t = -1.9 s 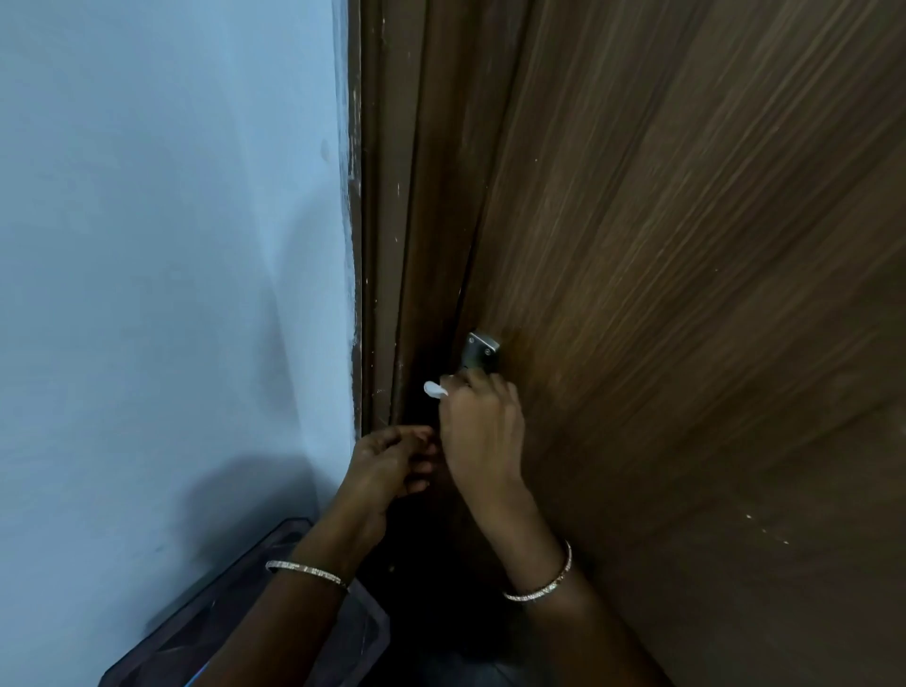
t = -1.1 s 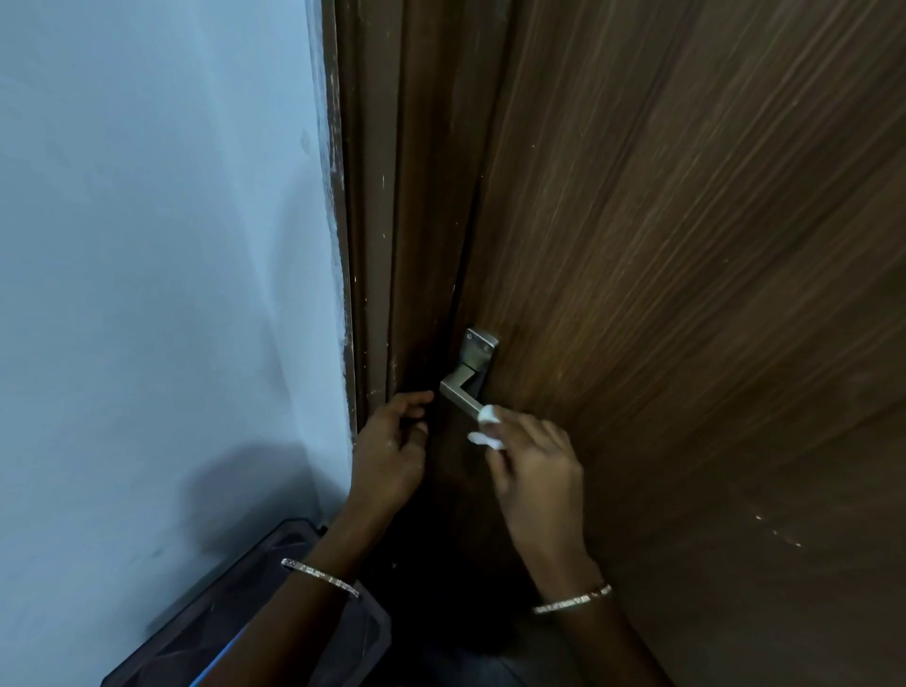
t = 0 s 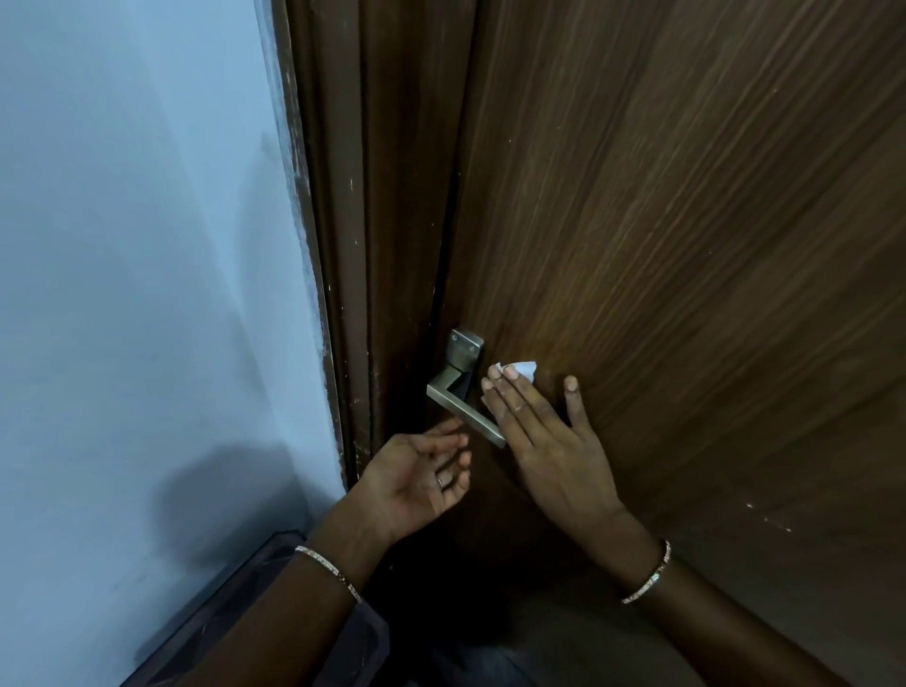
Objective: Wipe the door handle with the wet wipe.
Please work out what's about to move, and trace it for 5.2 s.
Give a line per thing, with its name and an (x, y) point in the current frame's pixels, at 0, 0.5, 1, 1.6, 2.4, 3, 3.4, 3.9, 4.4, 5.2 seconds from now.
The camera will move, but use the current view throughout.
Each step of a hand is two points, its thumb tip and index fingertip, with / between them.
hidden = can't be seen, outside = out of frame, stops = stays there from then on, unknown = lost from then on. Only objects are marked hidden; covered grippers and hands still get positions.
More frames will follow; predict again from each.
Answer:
white wet wipe: (518, 373) (493, 411) (523, 436) (505, 414) (468, 400) (467, 409) (497, 412) (524, 442) (495, 425) (466, 417)
left hand: (462, 448)/(473, 425) (457, 445)/(470, 425) (458, 447)/(468, 426) (457, 452)/(469, 425) (446, 409)/(441, 400) (454, 420)/(454, 410) (491, 439)/(501, 423) (496, 461)/(507, 452) (427, 441)/(443, 431) (452, 429)/(463, 417)
right hand: (516, 425)/(496, 375) (490, 474)/(494, 425) (534, 489)/(512, 439) (509, 450)/(503, 435) (501, 441)/(518, 415) (497, 436)/(496, 430) (490, 443)/(499, 418) (541, 447)/(540, 426) (490, 450)/(496, 430) (494, 430)/(482, 409)

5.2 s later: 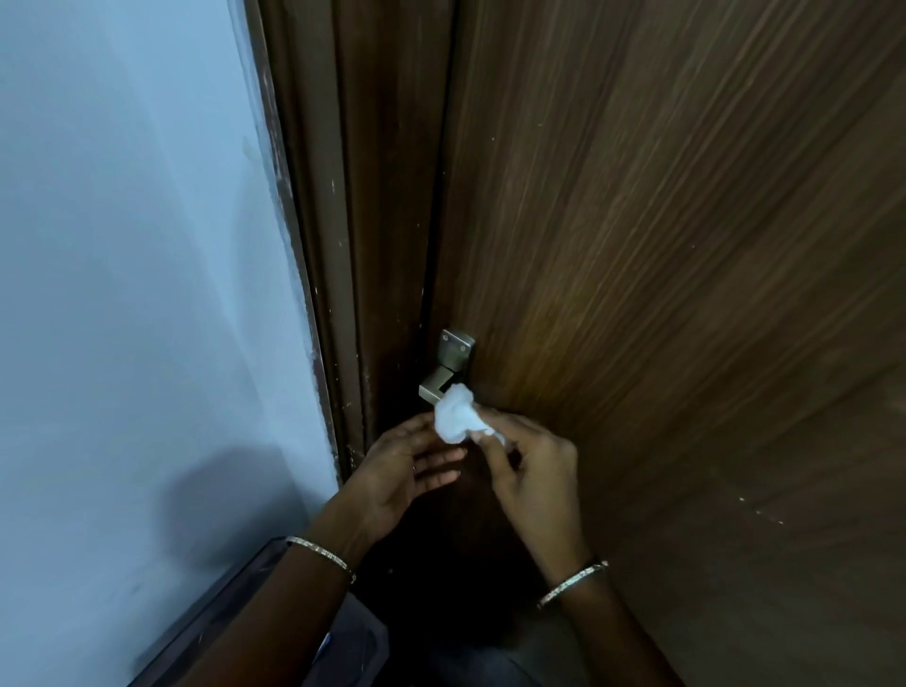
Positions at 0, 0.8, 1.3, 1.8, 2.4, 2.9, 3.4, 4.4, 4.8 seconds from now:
white wet wipe: (459, 416) (474, 426) (465, 415) (469, 413) (459, 341) (452, 357) (427, 367) (446, 398) (447, 396)
left hand: (445, 429)/(456, 417) (427, 410)/(448, 414) (422, 405)/(445, 410) (466, 417)/(460, 385) (463, 342)/(460, 323) (429, 370)/(445, 338) (412, 396)/(421, 369) (430, 408)/(432, 398) (433, 396)/(424, 394)
right hand: (486, 430)/(474, 408) (495, 471)/(496, 437) (472, 455)/(482, 434) (474, 421)/(475, 397) (516, 474)/(506, 460) (508, 429)/(494, 414) (505, 439)/(494, 421) (499, 450)/(491, 423) (501, 453)/(490, 422)

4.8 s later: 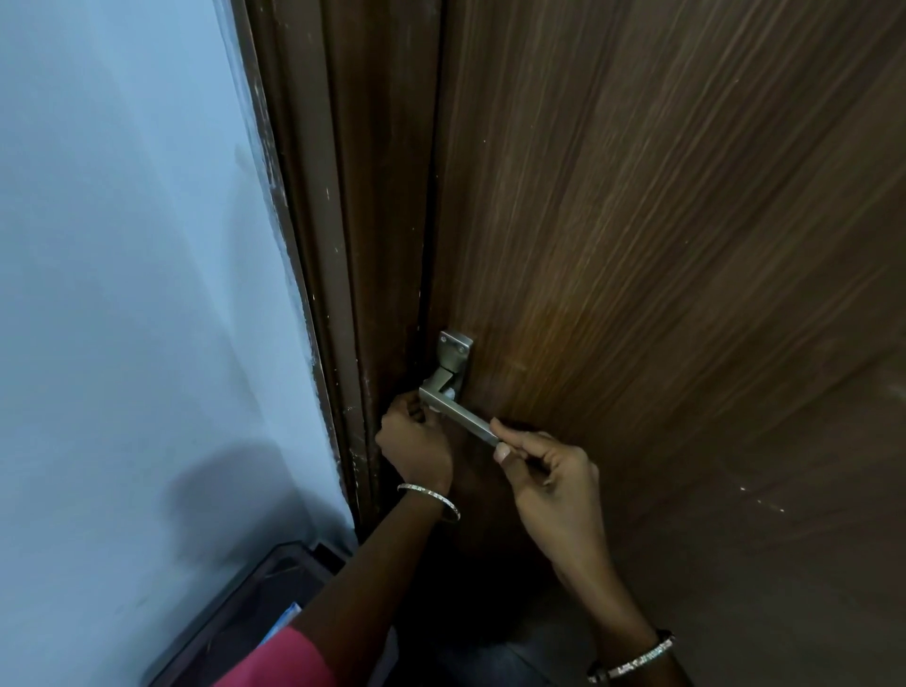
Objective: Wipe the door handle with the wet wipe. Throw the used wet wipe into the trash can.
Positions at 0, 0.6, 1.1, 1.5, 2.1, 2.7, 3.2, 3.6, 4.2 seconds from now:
white wet wipe: (447, 397) (498, 423) (517, 444) (436, 411) (513, 474) (485, 421) (510, 471) (293, 629) outside
left hand: (434, 397)/(424, 395) (488, 444)/(495, 431) (493, 461)/(501, 453) (424, 471)/(434, 460) (401, 466)/(412, 458) (393, 466)/(405, 458) (383, 511)/(393, 500) (228, 661)/(240, 640) outside
right hand: (503, 451)/(492, 421) (519, 456)/(516, 413) (533, 451)/(536, 423) (450, 422)/(438, 399) (537, 483)/(524, 465) (484, 442)/(470, 423) (513, 489)/(498, 467) (296, 657)/(289, 624) outside

